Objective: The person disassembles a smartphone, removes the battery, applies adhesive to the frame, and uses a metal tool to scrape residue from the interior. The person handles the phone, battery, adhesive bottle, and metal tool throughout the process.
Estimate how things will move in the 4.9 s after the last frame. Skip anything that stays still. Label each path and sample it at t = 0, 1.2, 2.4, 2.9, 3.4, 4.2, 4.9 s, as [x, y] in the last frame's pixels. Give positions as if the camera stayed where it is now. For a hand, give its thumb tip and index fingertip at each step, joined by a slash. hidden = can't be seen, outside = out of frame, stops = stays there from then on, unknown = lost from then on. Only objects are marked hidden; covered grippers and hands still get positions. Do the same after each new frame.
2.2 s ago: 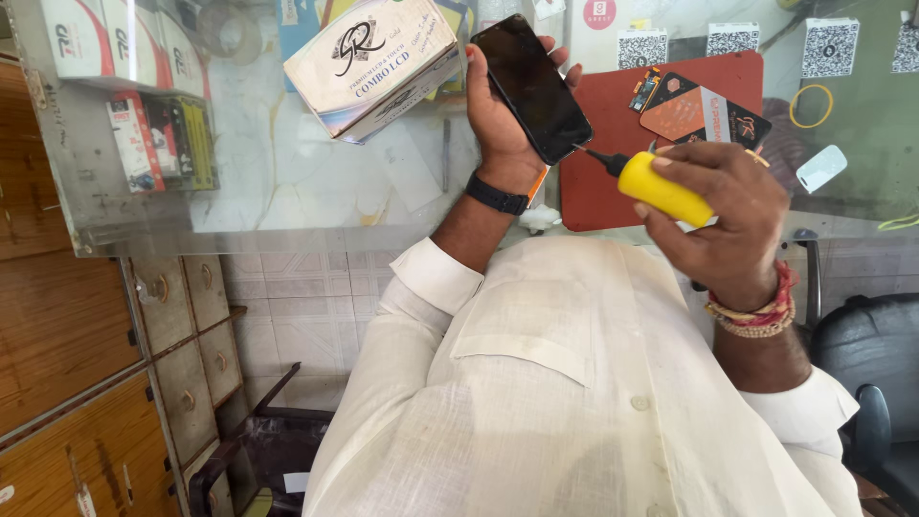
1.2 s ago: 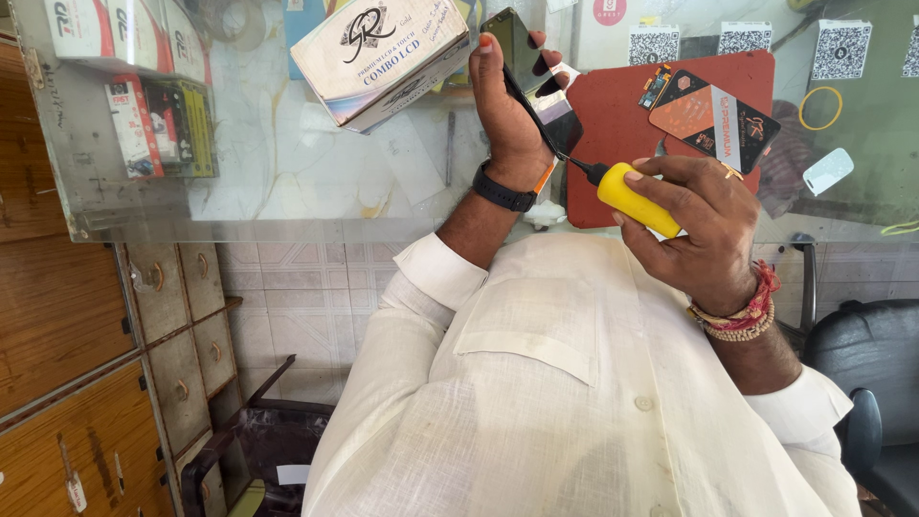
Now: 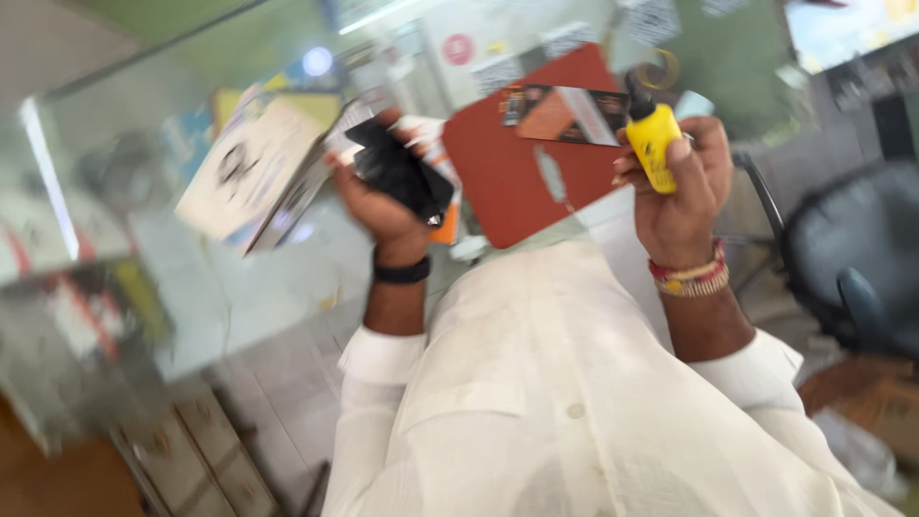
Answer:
black smartphone: [401, 171] [436, 250] [406, 230] [449, 233] [476, 234] [492, 237] [492, 236]
yellow bottle with black nozzle: [655, 144] hidden hidden [730, 43] stops
thin black Z+ card: hidden hidden hidden [641, 200] [607, 280] [634, 284] [587, 248]
left hand: [326, 158]/[386, 116] [380, 267]/[405, 204] [353, 236]/[362, 183] [401, 224]/[426, 183] [443, 230]/[470, 195] [464, 225]/[493, 201] [463, 206]/[498, 196]

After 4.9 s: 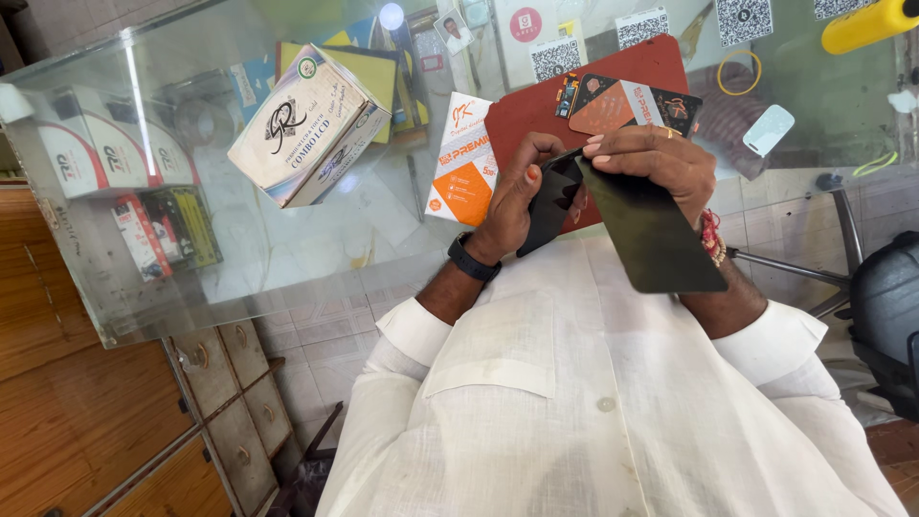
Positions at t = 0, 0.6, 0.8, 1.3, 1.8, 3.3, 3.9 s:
black smartphone: [551, 201] [550, 204] [549, 204] [549, 206] [555, 205] [564, 191] [571, 188]
thin black Z+ card: [650, 227] [645, 230] [645, 230] [642, 235] [649, 237] [635, 246] [670, 224]
left hand: [529, 165]/[565, 162] [535, 169]/[571, 162] [534, 168]/[569, 163] [537, 169]/[569, 163] [547, 174]/[573, 168] [561, 180]/[573, 172] [571, 183]/[578, 172]
right hand: [587, 175]/[597, 162] [586, 179]/[595, 165] [587, 178]/[595, 164] [586, 184]/[593, 167] [591, 187]/[602, 167] [588, 191]/[596, 175] [600, 191]/[604, 177]

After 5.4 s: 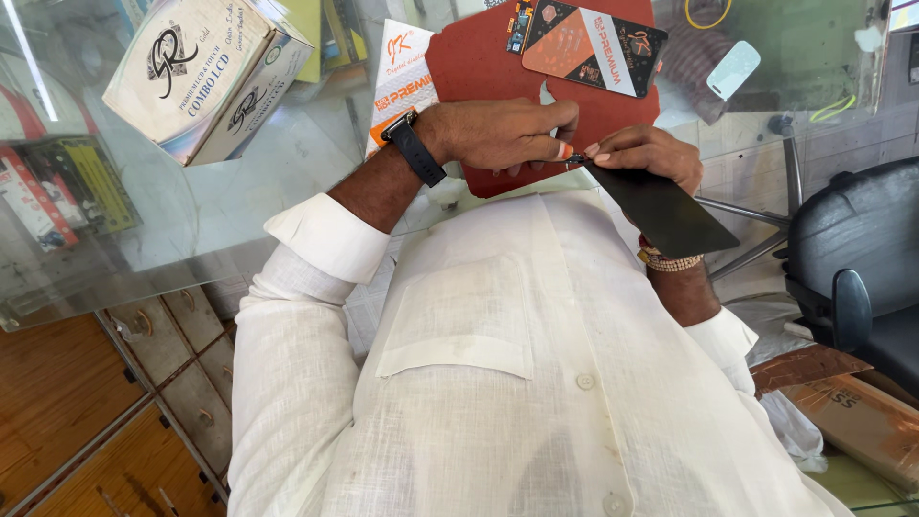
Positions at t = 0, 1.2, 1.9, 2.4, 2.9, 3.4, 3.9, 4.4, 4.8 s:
black smartphone: [563, 162] [573, 156] [561, 141] [556, 147] [558, 143] [555, 142] [538, 138] stops
thin black Z+ card: [661, 210] [643, 219] [636, 203] [625, 219] [649, 205] [602, 200] [592, 173] [553, 155] [580, 187]
left hand: [565, 149]/[553, 144] [575, 161]/[554, 147] [527, 128]/[535, 130] [525, 128]/[539, 125] [526, 128]/[542, 122] [521, 128]/[540, 127] [517, 132]/[520, 117] stops
right hand: [593, 166]/[602, 160] [589, 174]/[596, 169] [595, 165]/[607, 157] [589, 173]/[597, 166] [593, 166]/[605, 164] [582, 171]/[597, 163] [593, 163]/[599, 163] [572, 151]/[573, 151] [570, 159]/[577, 160]

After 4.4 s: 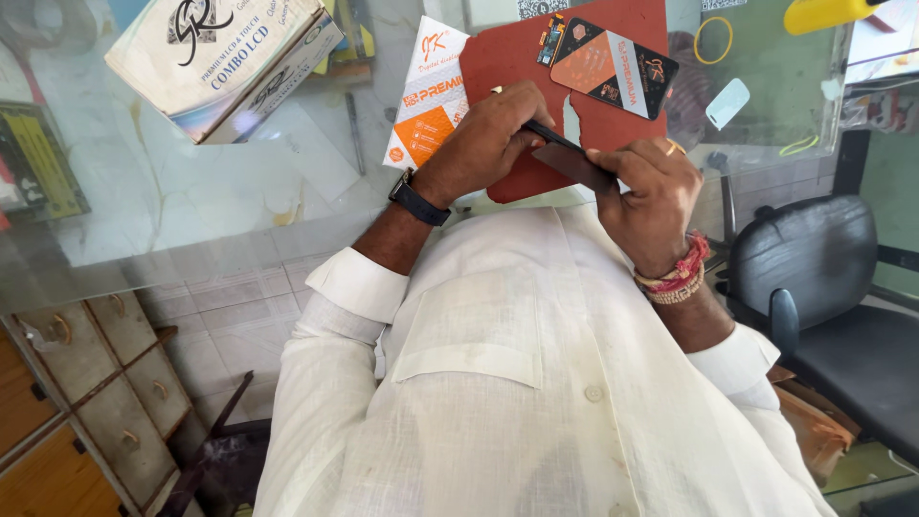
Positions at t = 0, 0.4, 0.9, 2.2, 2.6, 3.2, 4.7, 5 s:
black smartphone: [554, 141] [555, 145] [553, 145] [569, 149] [569, 145] [578, 129] [587, 107] [575, 106]
thin black Z+ card: [577, 165] [599, 198] [577, 186] [637, 179] [643, 174] [664, 112] [696, 136] [685, 102]
left hand: [540, 141]/[543, 127] [540, 144]/[543, 132] [542, 146]/[543, 134] [542, 143]/[541, 130] [537, 147]/[545, 121] [546, 148]/[581, 90] [569, 142]/[590, 63] [592, 147]/[580, 70]
right hand: [595, 162]/[599, 162] [592, 171]/[601, 171] [584, 168]/[583, 162] [624, 177]/[632, 171] [622, 176]/[631, 170] [615, 146]/[624, 129] [631, 151]/[635, 138] [641, 138]/[648, 128]

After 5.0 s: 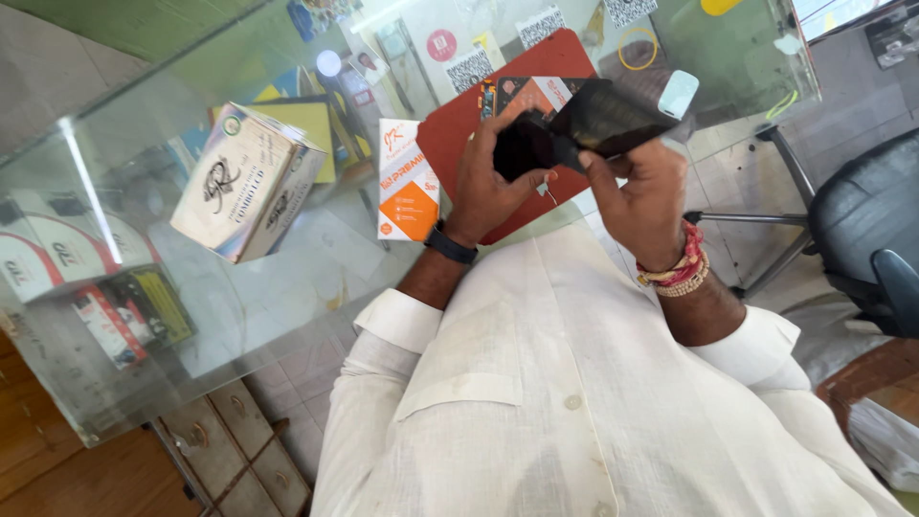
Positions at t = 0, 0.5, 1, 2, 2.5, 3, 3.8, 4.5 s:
black smartphone: [526, 146] [512, 166] [510, 167] [504, 184] [517, 173] [506, 175] [528, 174] [534, 181]
thin black Z+ card: [610, 119] [580, 188] [625, 172] [685, 63] [678, 76] stops
left hand: [554, 176]/[518, 118] [529, 176]/[509, 143] [518, 162]/[509, 141] [508, 187]/[512, 134] [528, 182]/[486, 87] [503, 193]/[494, 129] [524, 211]/[500, 152] [521, 215]/[503, 155]
right hand: [588, 158]/[591, 148] [551, 186]/[557, 180] [597, 179]/[616, 178] [654, 131]/[674, 90] [535, 217]/[492, 142] [522, 215]/[501, 142] [524, 223]/[507, 146] [527, 224]/[517, 148]

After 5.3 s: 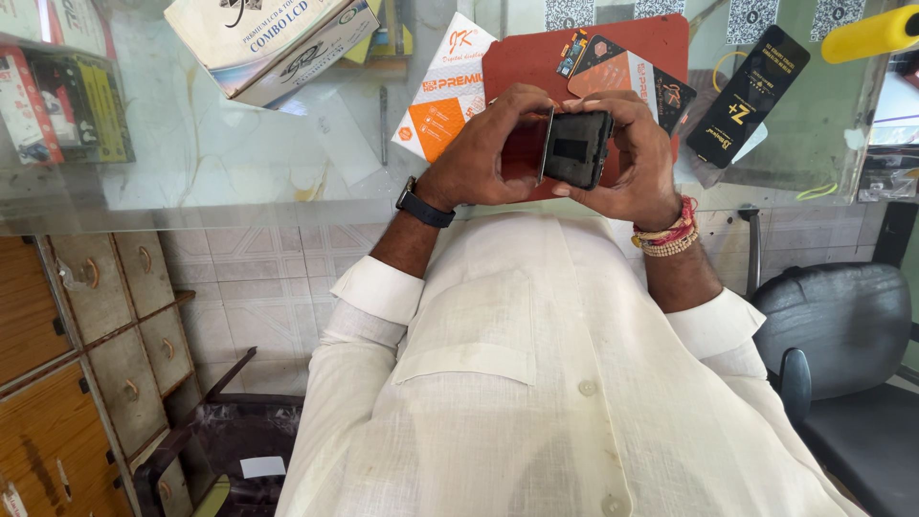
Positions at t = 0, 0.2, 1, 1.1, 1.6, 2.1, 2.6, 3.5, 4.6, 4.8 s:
black smartphone: [576, 148] [577, 149] [565, 146] [552, 148] [533, 112] [544, 101] stops
left hand: [539, 179]/[554, 105] [534, 178]/[552, 105] [510, 156]/[543, 83] [508, 144]/[537, 82] [509, 99]/[500, 45] [532, 101]/[542, 99] stops
right hand: [553, 191]/[588, 108] [555, 192]/[591, 109] [546, 175]/[595, 108] [553, 158]/[591, 113] [558, 101]/[567, 86] [567, 82]/[578, 54] [571, 134]/[572, 130] [548, 164]/[548, 143] [558, 157]/[558, 153] [552, 167]/[551, 155]

